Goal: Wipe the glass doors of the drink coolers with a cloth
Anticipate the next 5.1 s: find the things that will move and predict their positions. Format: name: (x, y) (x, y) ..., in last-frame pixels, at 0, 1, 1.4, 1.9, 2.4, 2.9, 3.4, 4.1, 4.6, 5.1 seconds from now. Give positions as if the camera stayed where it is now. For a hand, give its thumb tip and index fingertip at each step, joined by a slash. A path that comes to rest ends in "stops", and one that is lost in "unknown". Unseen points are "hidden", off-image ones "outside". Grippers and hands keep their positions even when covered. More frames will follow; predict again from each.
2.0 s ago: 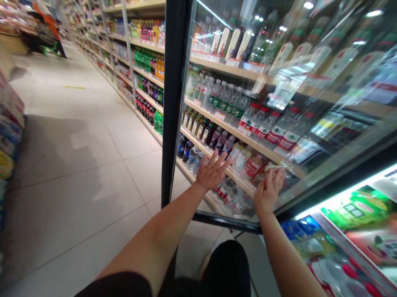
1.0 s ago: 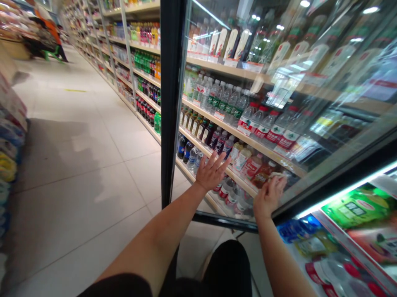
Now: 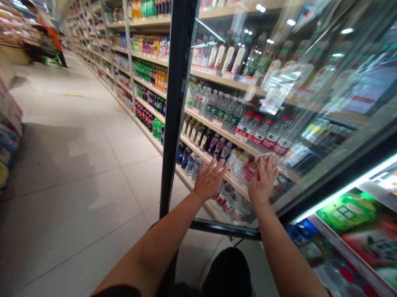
small whitish cloth: (268, 158) (247, 128) (254, 133) (243, 142) (258, 147) (274, 157) (292, 160) (278, 169) (246, 164) (227, 168)
left hand: (220, 177)/(227, 167) (213, 161)/(220, 147) stops
right hand: (258, 171)/(260, 157) (244, 146)/(242, 127) (251, 150)/(250, 133) (246, 153)/(240, 138) (257, 161)/(255, 146) (265, 170)/(267, 157) (280, 174)/(286, 162) (266, 182)/(274, 169) (241, 180)/(239, 166) (226, 182)/(219, 169)

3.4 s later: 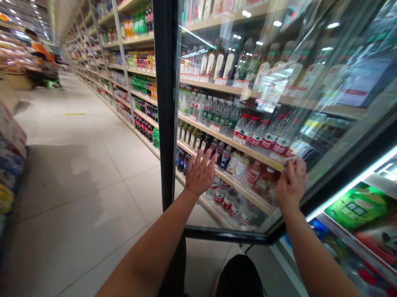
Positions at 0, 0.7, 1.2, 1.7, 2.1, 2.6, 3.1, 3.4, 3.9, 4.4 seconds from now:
small whitish cloth: (293, 160) (280, 171) (246, 168) (227, 175) (263, 160) (249, 164) (236, 158) (248, 139) (241, 132) (250, 140)
right hand: (282, 175)/(286, 163) (269, 185)/(275, 171) (243, 185)/(239, 171) (228, 189)/(219, 176) (253, 176)/(255, 161) (245, 179)/(243, 164) (239, 172)/(234, 156) (241, 158)/(240, 140) (238, 150)/(232, 132) (248, 155)/(245, 136)

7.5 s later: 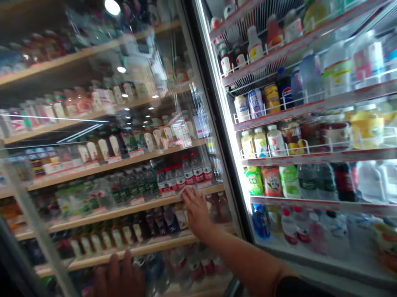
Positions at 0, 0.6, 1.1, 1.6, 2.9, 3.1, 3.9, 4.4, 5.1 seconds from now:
small whitish cloth: (188, 191) (166, 208) (146, 208) (129, 218) (185, 221) (199, 189) (202, 227) (177, 248) (167, 229)
right hand: (189, 213)/(178, 199) (179, 216)/(163, 206) (157, 217)/(134, 211) (140, 229)/(112, 227) (191, 230)/(178, 224) (201, 205)/(195, 193) (208, 240)/(196, 231) (183, 262)/(167, 259) (174, 249)/(157, 242)

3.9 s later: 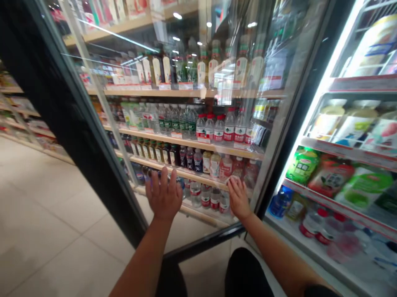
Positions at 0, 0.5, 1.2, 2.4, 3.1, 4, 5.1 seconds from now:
small whitish cloth: (233, 180) (208, 184) (206, 166) (192, 133) (210, 155) (216, 158) (193, 173)
left hand: (178, 183)/(175, 172) (178, 185)/(174, 172) (177, 186)/(176, 172) (177, 186)/(176, 173) (177, 186)/(175, 173) (180, 193)/(178, 179) (182, 194)/(179, 179)
right hand: (233, 191)/(228, 180) (210, 195)/(200, 187) (207, 183)/(197, 172) (194, 153)/(183, 136) (211, 164)/(205, 149) (213, 174)/(206, 158) (192, 189)/(182, 179)

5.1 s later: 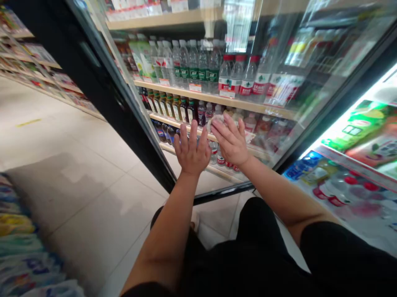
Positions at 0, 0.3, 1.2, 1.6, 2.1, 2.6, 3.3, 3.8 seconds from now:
small whitish cloth: (218, 123) (243, 102) (248, 102) (273, 78) hidden hidden hidden hidden
framed glass cooler door: (214, 54) (214, 54) (214, 54) (237, 20) outside hidden hidden hidden
left hand: (206, 144)/(203, 129) (201, 137)/(199, 123) (208, 150)/(205, 132) (232, 190)/(237, 166) unknown
right hand: (217, 140)/(206, 129) (237, 120)/(231, 105) (241, 124)/(240, 99) (262, 118)/(251, 71) unknown

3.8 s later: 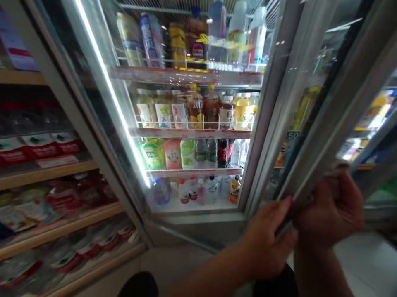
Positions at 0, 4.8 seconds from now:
small whitish cloth: (332, 178) (218, 125)
framed glass cooler door: (220, 95) (173, 76)
right hand: (320, 179)/(340, 171) (215, 130)/(215, 120)

